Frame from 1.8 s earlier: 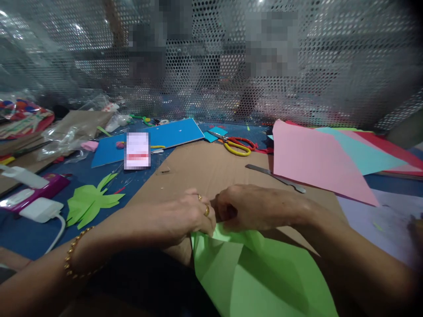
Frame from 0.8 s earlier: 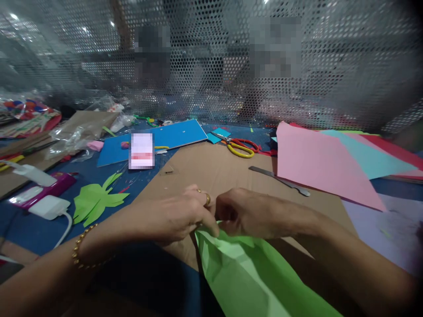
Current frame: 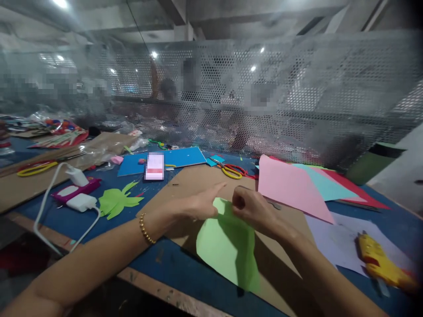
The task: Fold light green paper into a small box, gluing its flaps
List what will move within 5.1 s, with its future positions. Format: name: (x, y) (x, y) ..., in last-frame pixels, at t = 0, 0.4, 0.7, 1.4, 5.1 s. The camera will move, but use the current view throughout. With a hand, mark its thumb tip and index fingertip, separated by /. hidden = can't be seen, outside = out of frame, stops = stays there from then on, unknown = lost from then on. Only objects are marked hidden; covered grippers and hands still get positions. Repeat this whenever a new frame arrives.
light green paper sheet: (229, 245) (227, 240) (228, 245) (230, 253) (219, 232)
left hand: (215, 216)/(227, 183) (211, 211)/(224, 196) (215, 206)/(224, 210) (219, 212)/(208, 218) (221, 225)/(214, 228)
right hand: (238, 208)/(238, 207) (239, 211)/(239, 210) (240, 212)/(238, 211) (238, 217)/(235, 218) unknown

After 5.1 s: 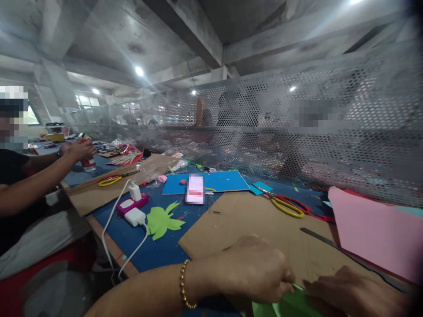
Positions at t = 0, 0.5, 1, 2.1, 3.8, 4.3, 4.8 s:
light green paper sheet: (291, 306) (291, 306) outside outside (279, 307) (280, 307) outside
left hand: (293, 294)/(279, 294) (284, 286)/(275, 288) (279, 280)/(277, 287) (282, 273)/(270, 278) (293, 277)/(272, 280) (294, 277)/(274, 281) (286, 274)/(272, 280)

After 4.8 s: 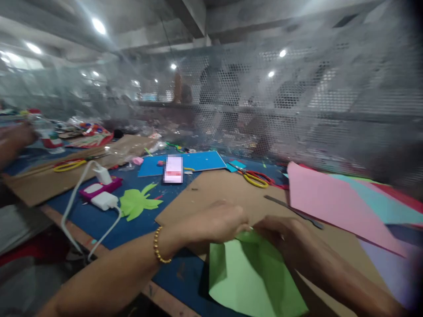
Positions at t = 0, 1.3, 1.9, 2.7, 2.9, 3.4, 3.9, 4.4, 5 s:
light green paper sheet: (252, 277) (265, 281) (268, 281) (264, 286) (264, 285) (259, 289) (260, 293) (267, 297) (235, 298)
left hand: (251, 232)/(240, 238) (253, 225)/(235, 233) (249, 227)/(238, 236) (252, 229)/(239, 236) (246, 228)/(232, 234) (232, 227)/(222, 233) (239, 232)/(234, 236) (228, 227)/(222, 237) (239, 235)/(233, 247)
right hand: (267, 236)/(261, 246) (287, 235)/(292, 252) (290, 239)/(290, 253) (294, 243)/(292, 258) (291, 242)/(293, 259) (288, 246)/(291, 262) (282, 246)/(288, 264) (279, 246)/(285, 262) (257, 244)/(265, 259)

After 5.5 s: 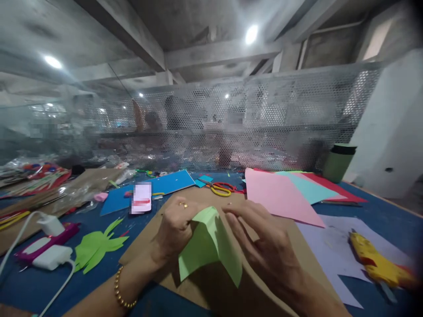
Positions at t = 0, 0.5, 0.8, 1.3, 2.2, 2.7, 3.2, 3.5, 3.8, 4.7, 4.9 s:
light green paper sheet: (210, 241) (209, 253) (208, 260) (209, 261) (210, 262) (211, 261) (212, 262) (212, 264) (218, 259) (211, 250) (211, 254)
left hand: (205, 215)/(213, 212) (203, 223)/(206, 229) (203, 225)/(208, 229) (203, 225)/(206, 234) (202, 229)/(205, 236) (202, 231)/(207, 230) (200, 229)/(207, 233) (204, 228)/(205, 231) (201, 226)/(204, 233) (195, 220)/(199, 229) (198, 221)/(206, 224)
right hand: (229, 221)/(223, 218) (227, 228)/(225, 239) (224, 231)/(224, 245) (223, 231)/(221, 242) (221, 229)/(226, 248) (219, 230)/(226, 253) (217, 231)/(225, 252) (210, 234)/(225, 248) (228, 215)/(230, 227) (226, 227)/(214, 212) (227, 226)/(220, 228)

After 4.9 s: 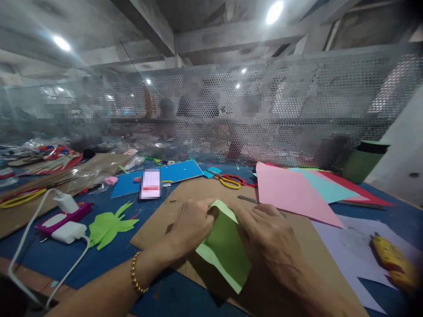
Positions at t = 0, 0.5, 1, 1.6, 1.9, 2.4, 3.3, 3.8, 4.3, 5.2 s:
light green paper sheet: (224, 244) (226, 243) (224, 244) (219, 310) (217, 314) (217, 293) (232, 240) (225, 272) (224, 277) (230, 275)
left hand: (211, 211)/(219, 214) (213, 210)/(218, 218) (214, 211)/(216, 218) (223, 263)/(211, 264) (218, 258)/(220, 256) (196, 237)/(193, 241) (218, 198)/(217, 181) (211, 223)/(227, 211) (210, 228)/(216, 233) (216, 226)/(217, 232)
right hand: (243, 218)/(235, 220) (252, 208)/(249, 224) (246, 210)/(240, 220) (221, 247)/(225, 259) (221, 254)/(224, 263) (244, 247)/(245, 259) (249, 214)/(255, 225) (240, 231)/(242, 241) (237, 233)/(240, 244) (230, 225)/(230, 234)

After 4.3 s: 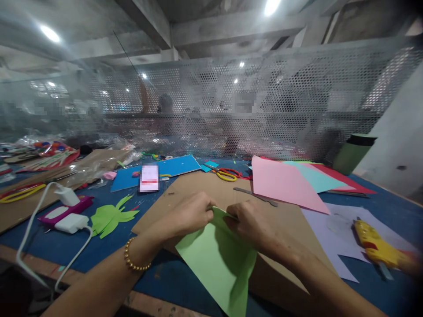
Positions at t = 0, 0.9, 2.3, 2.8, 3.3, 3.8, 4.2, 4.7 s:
light green paper sheet: (219, 258) (225, 256) (244, 244) (246, 237) (250, 233) (240, 253) (240, 280) (237, 270)
left hand: (207, 215)/(213, 220) (213, 214)/(214, 220) (231, 210)/(230, 223) (223, 196)/(228, 220) (223, 197)/(228, 199) (219, 188)/(225, 201) (218, 219)/(220, 226) (214, 217)/(212, 225)
right hand: (232, 220)/(234, 229) (225, 213)/(226, 220) (241, 202)/(234, 210) (236, 198)/(241, 214) (230, 204)/(235, 214) (230, 210)/(241, 224) (234, 222)/(234, 234) (235, 220)/(238, 232)

